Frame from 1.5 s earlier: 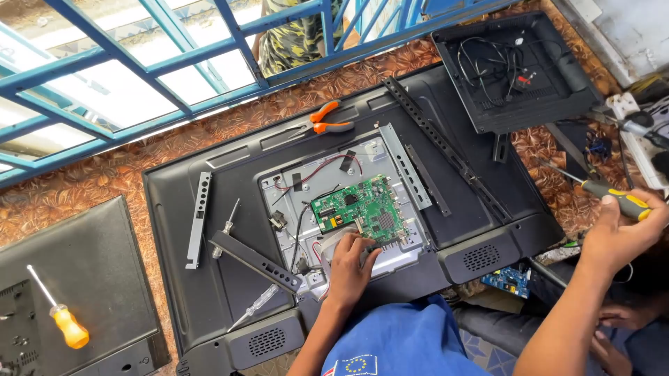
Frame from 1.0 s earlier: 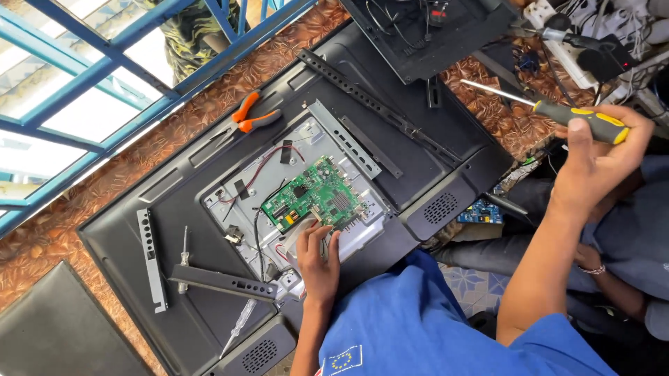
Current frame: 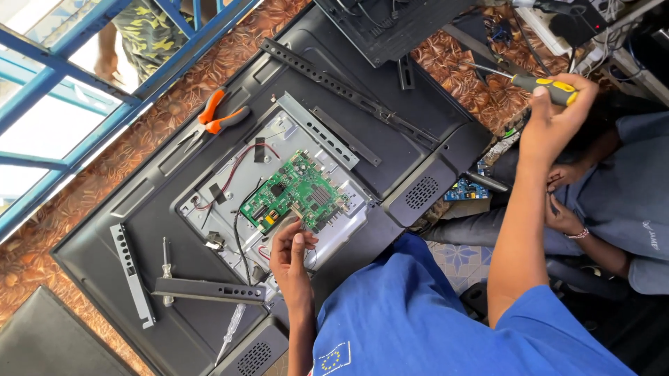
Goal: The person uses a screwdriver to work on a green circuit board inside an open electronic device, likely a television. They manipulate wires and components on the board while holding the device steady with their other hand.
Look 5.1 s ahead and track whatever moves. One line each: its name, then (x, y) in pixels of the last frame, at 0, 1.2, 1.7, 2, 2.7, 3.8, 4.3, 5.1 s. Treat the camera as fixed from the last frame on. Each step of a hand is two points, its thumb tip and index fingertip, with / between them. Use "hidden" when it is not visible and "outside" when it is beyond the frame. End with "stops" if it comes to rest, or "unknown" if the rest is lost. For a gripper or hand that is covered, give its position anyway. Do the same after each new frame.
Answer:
grey and yellow screwdriver: (528, 82) (524, 79) (525, 83) (509, 102) (392, 184) (389, 178) (365, 193) (334, 230)
left hand: (298, 236)/(299, 224) (308, 233)/(311, 224) (311, 232)/(314, 224) (294, 230)/(304, 224) (302, 232)/(317, 231) (295, 234)/(302, 229) (279, 232)/(285, 233) (248, 242)/(257, 241)
right hand: (542, 92)/(558, 83) (546, 86)/(560, 79) (547, 93)/(562, 83) (546, 102)/(562, 90) (417, 170)/(419, 153) (417, 166)/(422, 148) (392, 184)/(401, 167) (358, 234)/(370, 218)

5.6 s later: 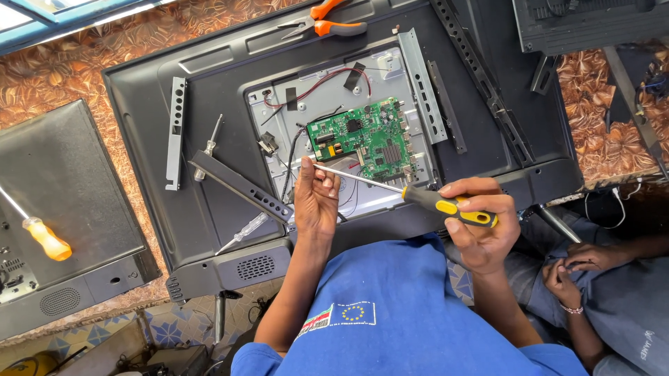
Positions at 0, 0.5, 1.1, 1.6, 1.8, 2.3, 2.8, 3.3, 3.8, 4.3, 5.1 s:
grey and yellow screwdriver: (420, 197) (424, 194) (545, 161) (491, 159) (488, 160) (436, 171) (415, 171) (397, 173) (385, 182) (394, 170) (380, 180)
left hand: (304, 162)/(314, 167) (309, 161)/(316, 166) (369, 184)/(361, 176) (375, 185)/(369, 180) (374, 185)/(368, 180) (374, 187)/(360, 190) (374, 188)/(361, 179) (374, 188)/(361, 179) (368, 188)/(364, 174) (372, 188)/(361, 176) (368, 184)/(360, 190)
right hand: (446, 216)/(464, 208) (449, 208)/(467, 198) (593, 167)/(608, 158) (513, 161)/(550, 141) (513, 163)/(551, 142) (460, 179)/(496, 157) (434, 180)/(456, 156) (414, 193)/(413, 175) (400, 186)/(363, 182) (372, 192)/(397, 161) (429, 193)/(337, 184)

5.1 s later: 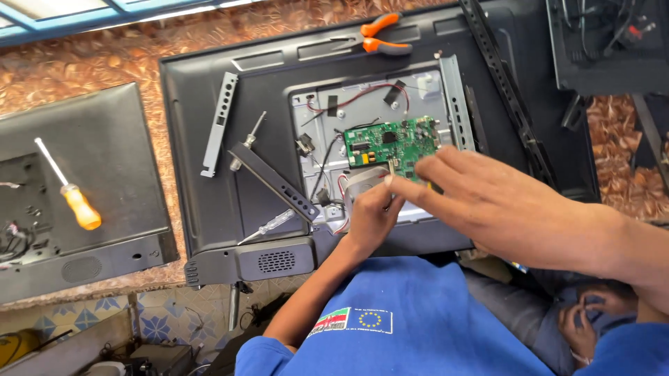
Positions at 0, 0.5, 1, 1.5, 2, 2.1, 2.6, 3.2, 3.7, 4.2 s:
grey and yellow screwdriver: (431, 184) (434, 189) (448, 176) (453, 169) (449, 171) (444, 178) (442, 178) (439, 181) (448, 176) (438, 181)
left hand: (402, 194)/(393, 199) (409, 187)/(412, 184) (414, 185)/(400, 198) (425, 192)/(415, 185) (422, 190)/(418, 188) (421, 183)/(411, 192) (415, 187)/(415, 180) (415, 186)/(420, 181) (413, 186)/(415, 184) (387, 176)/(396, 175)
right hand: (474, 203)/(392, 182) (409, 202)/(416, 147) (448, 176)/(435, 160) (456, 179)/(443, 162) (454, 184)/(435, 162) (430, 183)/(435, 159) (420, 198)/(456, 163) (420, 200)/(447, 164) (423, 199)/(449, 178) (426, 194)/(424, 161)

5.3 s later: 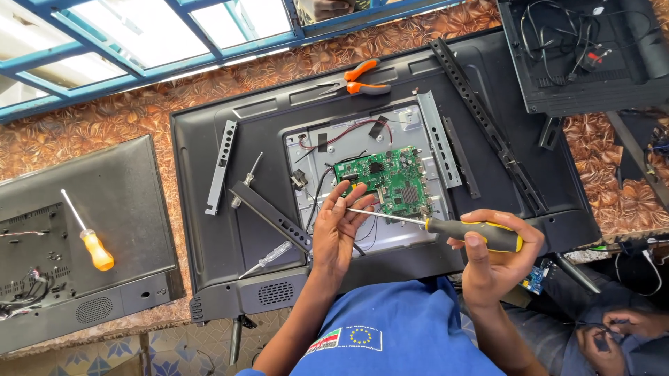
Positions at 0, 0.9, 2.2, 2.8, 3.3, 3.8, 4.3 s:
grey and yellow screwdriver: (443, 228) (436, 231) (560, 227) (512, 210) (471, 225) (474, 211) (473, 217)
left hand: (342, 198)/(347, 185) (331, 202)/(335, 186) (410, 234)/(404, 217) (397, 226)/(399, 216) (398, 225)/(398, 216) (407, 229)/(409, 217) (456, 217)/(454, 211)
right hand: (474, 231)/(503, 221) (463, 235)/(490, 224) (585, 234)/(647, 215) (526, 217)/(567, 192) (456, 235)/(486, 229) (468, 218)/(494, 210) (475, 230)/(459, 191)

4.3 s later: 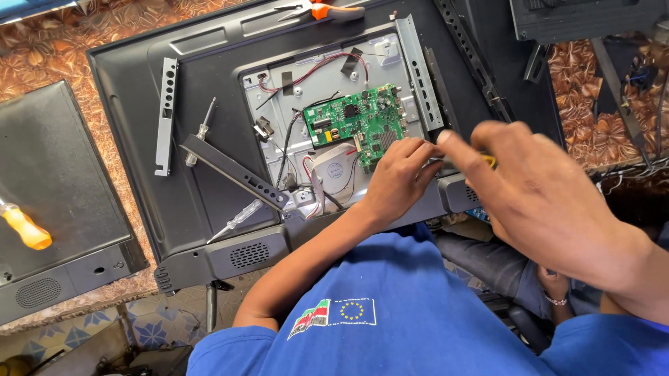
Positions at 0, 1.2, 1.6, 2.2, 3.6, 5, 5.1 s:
grey and yellow screwdriver: (470, 161) (462, 169) (464, 164) (460, 161) (456, 153) (460, 158) (457, 168)
left hand: (444, 163)/(442, 156) (423, 174)/(457, 141) (423, 174)/(448, 155) (435, 162)/(440, 149) (427, 162)/(438, 154) (434, 161)/(440, 153) (422, 167)/(437, 155)
right hand: (471, 176)/(457, 131) (547, 228)/(513, 175) (492, 204)/(468, 154) (474, 172)/(485, 131) (473, 156)/(492, 122) (462, 155)/(496, 130) (458, 164)/(483, 135)

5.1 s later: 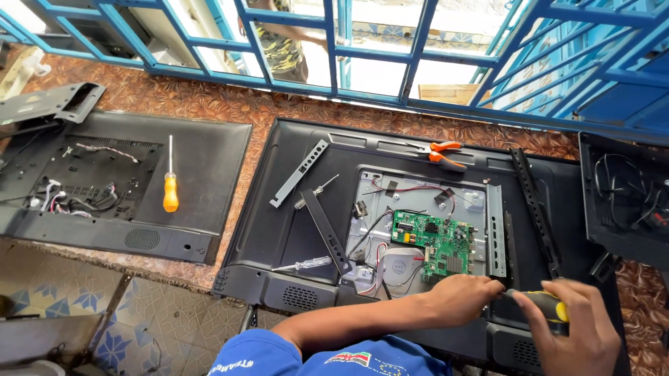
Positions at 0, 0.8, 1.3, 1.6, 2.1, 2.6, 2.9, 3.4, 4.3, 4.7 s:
grey and yellow screwdriver: (518, 299) (534, 285) (532, 279) (532, 282) (533, 285) (533, 285) (533, 281) (543, 284) (549, 283) (548, 280)
left hand: (478, 299)/(494, 294) (444, 243)/(448, 225) (380, 226)/(382, 217) (390, 229)/(394, 219) (391, 224)/(394, 212) (389, 214)/(373, 172) (386, 210)/(370, 170) (383, 205)/(368, 168) (382, 185)/(397, 153) (359, 188)/(390, 138)
right hand: (520, 296)/(547, 281) (540, 282)/(575, 272) (539, 269)/(571, 255) (540, 277)/(576, 267) (541, 281)/(577, 271) (542, 279)/(579, 270) (543, 277)/(584, 266) (561, 278)/(606, 270) stops

